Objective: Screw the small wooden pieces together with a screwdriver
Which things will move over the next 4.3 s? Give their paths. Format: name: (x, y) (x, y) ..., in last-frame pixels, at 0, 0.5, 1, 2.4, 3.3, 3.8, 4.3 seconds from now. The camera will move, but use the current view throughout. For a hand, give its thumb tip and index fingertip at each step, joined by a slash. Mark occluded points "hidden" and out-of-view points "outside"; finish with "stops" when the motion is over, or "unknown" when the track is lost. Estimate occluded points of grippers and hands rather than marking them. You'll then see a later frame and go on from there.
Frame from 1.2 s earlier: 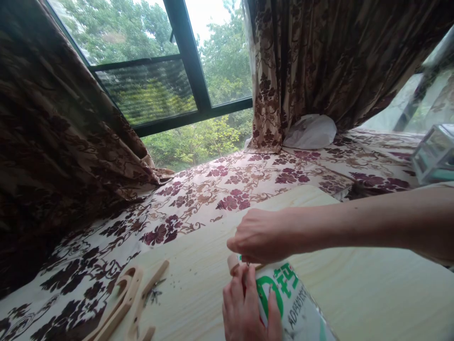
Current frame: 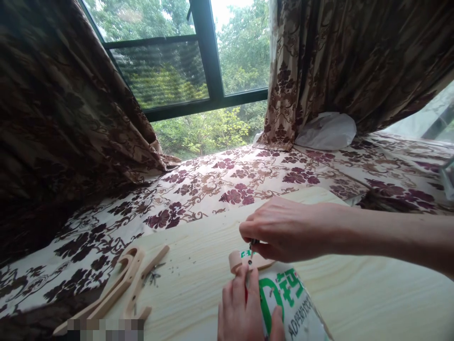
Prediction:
small dark-handled screwdriver: (253, 244) (261, 251) (267, 267) hidden (251, 275) stops
small curved wooden piece with screw holes: (245, 263) (245, 271) (250, 285) (240, 288) (244, 287) stops
left hand: (264, 301)/(254, 270) (271, 313)/(256, 270) (241, 308)/(223, 271) (250, 291)/(247, 278) (249, 291)/(244, 273) (249, 289)/(244, 273) (248, 290)/(240, 271)
right hand: (260, 242)/(260, 243) (264, 257)/(269, 260) (275, 273)/(281, 278) (257, 283)/(256, 290) (254, 278)/(255, 270) (254, 278)/(253, 272) (257, 273)/(257, 272)

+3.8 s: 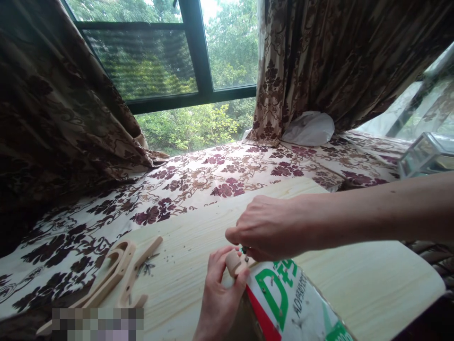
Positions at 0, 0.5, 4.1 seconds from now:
small dark-handled screwdriver: (245, 249) (246, 249) (256, 249)
left hand: (244, 266)/(238, 253) (243, 266)/(235, 252) (244, 278)/(242, 256)
right hand: (250, 249)/(248, 246) (252, 244)/(251, 245) (269, 245)/(271, 252)

